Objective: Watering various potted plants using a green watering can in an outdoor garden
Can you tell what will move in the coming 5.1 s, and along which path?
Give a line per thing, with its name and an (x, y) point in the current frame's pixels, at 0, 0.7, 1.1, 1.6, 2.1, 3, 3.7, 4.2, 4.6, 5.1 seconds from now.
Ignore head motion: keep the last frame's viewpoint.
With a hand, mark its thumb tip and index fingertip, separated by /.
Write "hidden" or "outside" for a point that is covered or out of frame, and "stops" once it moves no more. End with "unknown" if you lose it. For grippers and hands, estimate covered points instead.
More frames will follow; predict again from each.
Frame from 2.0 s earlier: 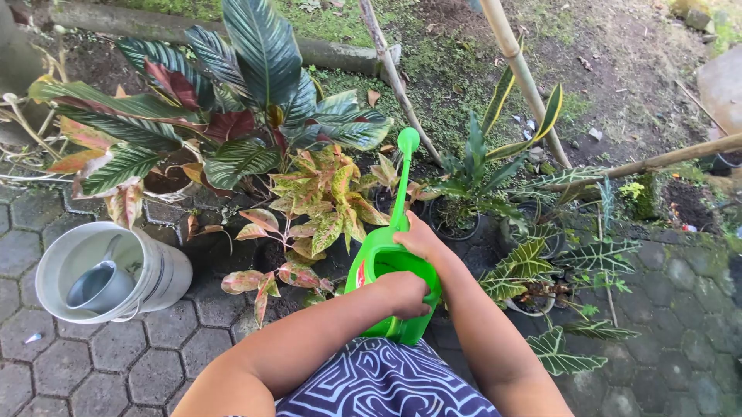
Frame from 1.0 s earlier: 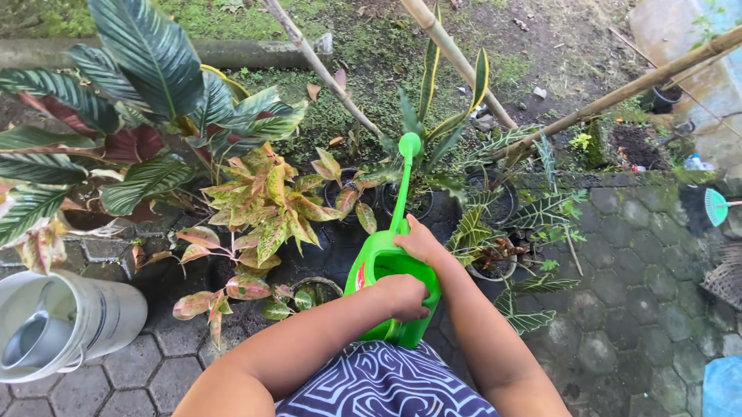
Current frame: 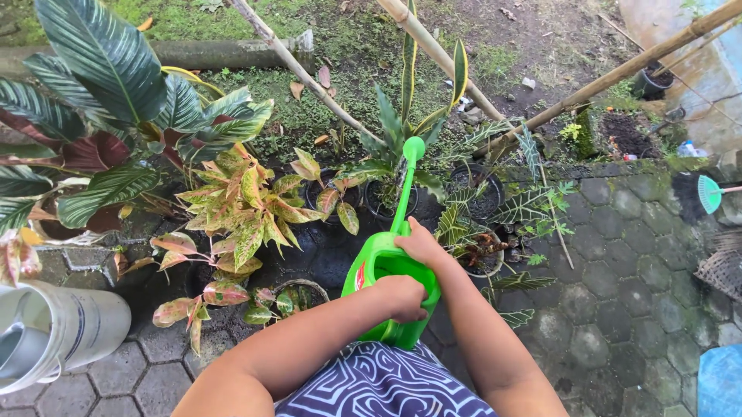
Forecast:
green plastic watering can: (392, 263) (362, 261) (334, 267) (293, 280) (259, 298) (214, 326) (201, 321) (230, 305) (256, 294) (287, 281)
left hand: (424, 315)/(417, 306) (402, 307)/(393, 300) (378, 309)/(370, 305) (343, 316)/(337, 310) (313, 325)/(308, 321) (272, 347)/(269, 344) (257, 352)/(254, 347) (284, 341)/(279, 337) (308, 331)/(300, 329) (331, 321)/(324, 318)
right hand: (391, 243)/(407, 219) (354, 245)/(367, 215) (326, 251)/(337, 219) (281, 269)/(290, 230) (240, 292)/(250, 247) (193, 318)/(197, 272) (179, 312)/(192, 260) (206, 301)/(226, 249) (233, 285)/(252, 238) (270, 270)/(285, 231)

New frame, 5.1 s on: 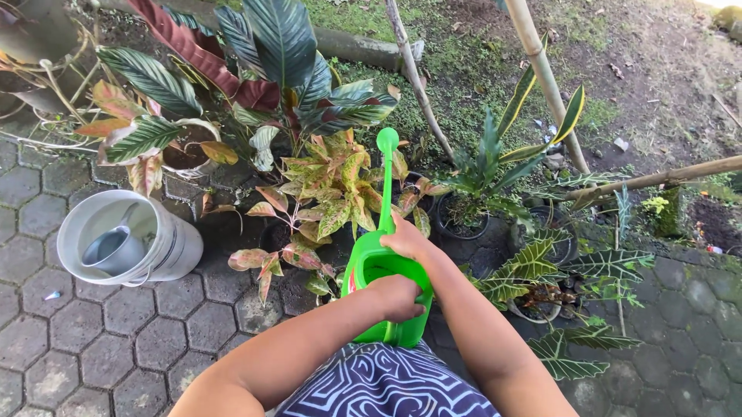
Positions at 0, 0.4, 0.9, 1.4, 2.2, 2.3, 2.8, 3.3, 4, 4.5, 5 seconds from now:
green plastic watering can: (386, 261) (404, 261) (427, 265) (454, 272) (482, 280) (482, 280) (474, 283) (461, 293) (454, 315) (515, 326) (563, 348)
left hand: (422, 309)/(411, 305) (438, 311)/(427, 305) (461, 318)/(448, 310) (485, 328)/(472, 320) (507, 339)/(495, 330) (507, 339)/(495, 331) (497, 343)/(486, 333) (483, 355)/(472, 346) (475, 385)/(464, 372) (544, 398)/(530, 384) outside/(579, 408)
right hand: (375, 246)/(389, 216) (394, 246)/(408, 218) (423, 246)/(436, 222) (452, 253)/(466, 230) (481, 260)/(496, 241) (480, 259)/(496, 241) (473, 263)/(491, 245) (462, 271)/(480, 253) (455, 292)/(475, 273) (515, 302)/(531, 283) (561, 324)/(574, 306)

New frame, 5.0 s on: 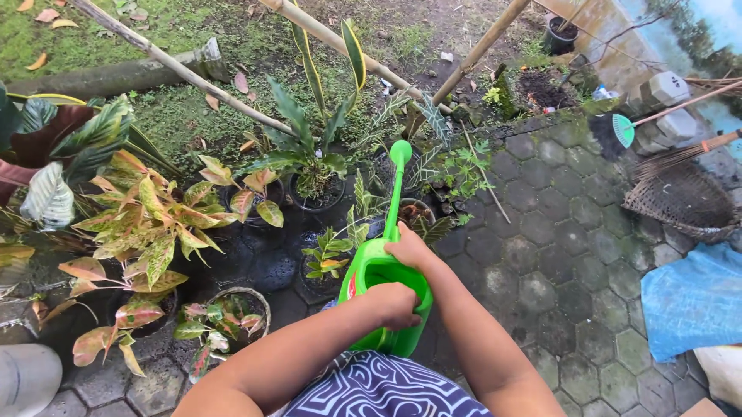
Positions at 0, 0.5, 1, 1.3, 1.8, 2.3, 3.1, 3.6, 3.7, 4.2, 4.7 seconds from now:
green plastic watering can: (386, 269) (394, 268) (395, 280) (402, 286) (406, 291) (403, 288) (406, 279) (445, 252) (450, 250) (470, 248) (469, 245)
left hand: (417, 321)/(409, 314) (426, 319)/(417, 313) (419, 336)/(412, 329) (421, 345)/(414, 337) (424, 354)/(416, 345) (419, 350)/(414, 342) (426, 339)/(417, 331) (479, 304)/(467, 299) (488, 299)/(475, 294) (506, 295)/(493, 291) (498, 293)/(487, 289)
right hand: (381, 247)/(397, 223) (389, 247)/(405, 223) (394, 259)/(414, 239) (405, 265)/(424, 246) (411, 272)/(433, 254) (405, 269)/(428, 248) (409, 260)/(429, 238) (441, 234)/(453, 210) (447, 230)/(457, 209) (467, 231)/(475, 212) (469, 227)/(480, 212)

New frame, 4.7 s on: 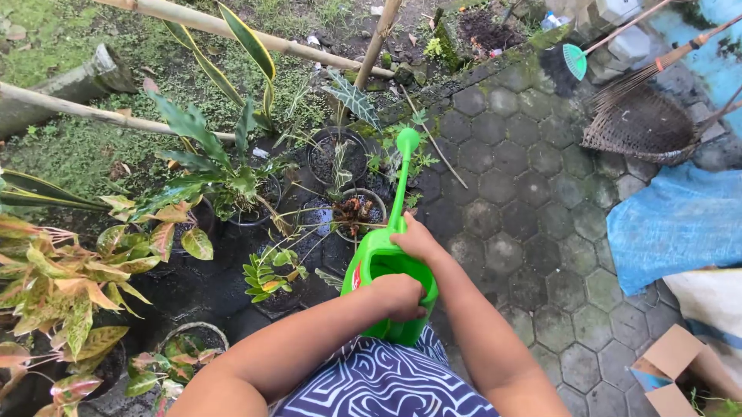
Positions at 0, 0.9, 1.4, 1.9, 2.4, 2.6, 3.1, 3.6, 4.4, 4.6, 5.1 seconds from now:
green plastic watering can: (391, 259) (438, 217) (447, 215) (443, 234) (441, 250) (443, 252) (440, 230) (425, 206) (397, 208) stops
left hand: (423, 312)/(415, 305) (484, 258)/(472, 253) (494, 254)/(482, 250) (489, 277)/(476, 272) (480, 301)/(470, 294) (482, 304)/(472, 297) (483, 276)/(472, 271) (475, 240)/(462, 238) (452, 234)/(440, 233) stops
right hand: (388, 240)/(404, 214) (433, 199)/(442, 174) (445, 196)/(452, 172) (443, 215)/(452, 193) (445, 232)/(457, 210) (448, 234)/(461, 212) (441, 210)/(452, 187) (422, 185)/(425, 159) (389, 191)/(386, 162) stops

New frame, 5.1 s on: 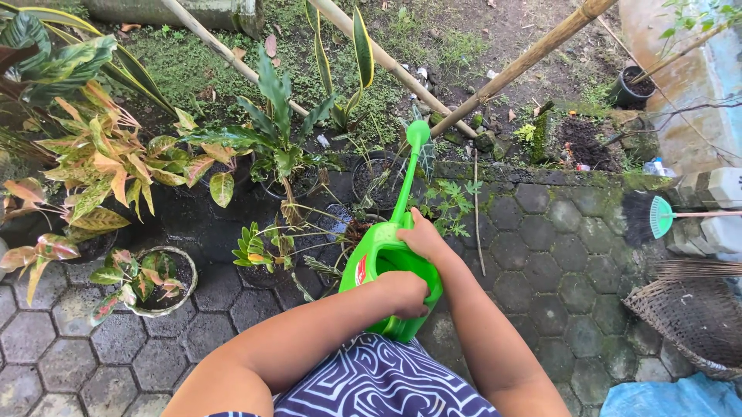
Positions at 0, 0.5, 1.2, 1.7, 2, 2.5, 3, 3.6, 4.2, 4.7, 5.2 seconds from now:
green plastic watering can: (392, 256) (397, 259) (383, 261) (336, 261) (308, 261) (275, 263) (255, 266) (248, 267) (266, 266) (280, 262) (274, 260)
left hand: (426, 311)/(417, 304) (432, 314)/(423, 307) (422, 314)/(411, 306) (378, 309)/(370, 303) (351, 306)/(344, 301) (315, 308)/(312, 302) (288, 314)/(286, 307) (283, 316)/(281, 310) (306, 311)/(302, 305) (323, 304)/(318, 299) (315, 304)/(312, 297)
right hand: (395, 236)/(411, 210) (401, 241)/(416, 213) (382, 241)/(395, 212) (330, 242)/(344, 210) (302, 242)/(317, 207) (265, 245)/(287, 210) (249, 248)/(272, 214) (238, 250)/(264, 216) (257, 250)/(278, 214) (270, 248)/(287, 212) (265, 245)/(284, 208)

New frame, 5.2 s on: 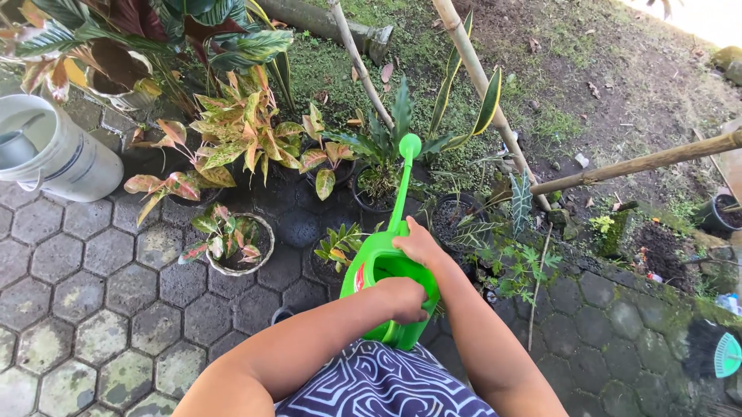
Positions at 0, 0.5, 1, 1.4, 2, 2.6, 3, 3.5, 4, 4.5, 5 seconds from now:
green plastic watering can: (391, 263) (364, 258) (344, 256) (342, 258) (356, 282) (382, 310) (394, 334) (408, 349) (409, 353) (395, 356) (378, 349)
left hand: (425, 316)/(416, 309) (391, 313)/(385, 306) (366, 312)/(361, 305) (356, 317)/(353, 309) (358, 346)/(356, 336) (386, 381)/(382, 368) (403, 410)/(397, 395) outside/(411, 414) outside outside outside/(370, 414)
right hand: (388, 247)/(405, 220) (362, 240)/(382, 217) (342, 238)/(367, 216) (342, 239)/(371, 221) (360, 261)/(391, 248) (390, 291)/(417, 276) (401, 314)/(429, 296) (418, 329)/(444, 308) (421, 335)/(449, 317) (409, 342)/(442, 326) (392, 330)/(423, 315)

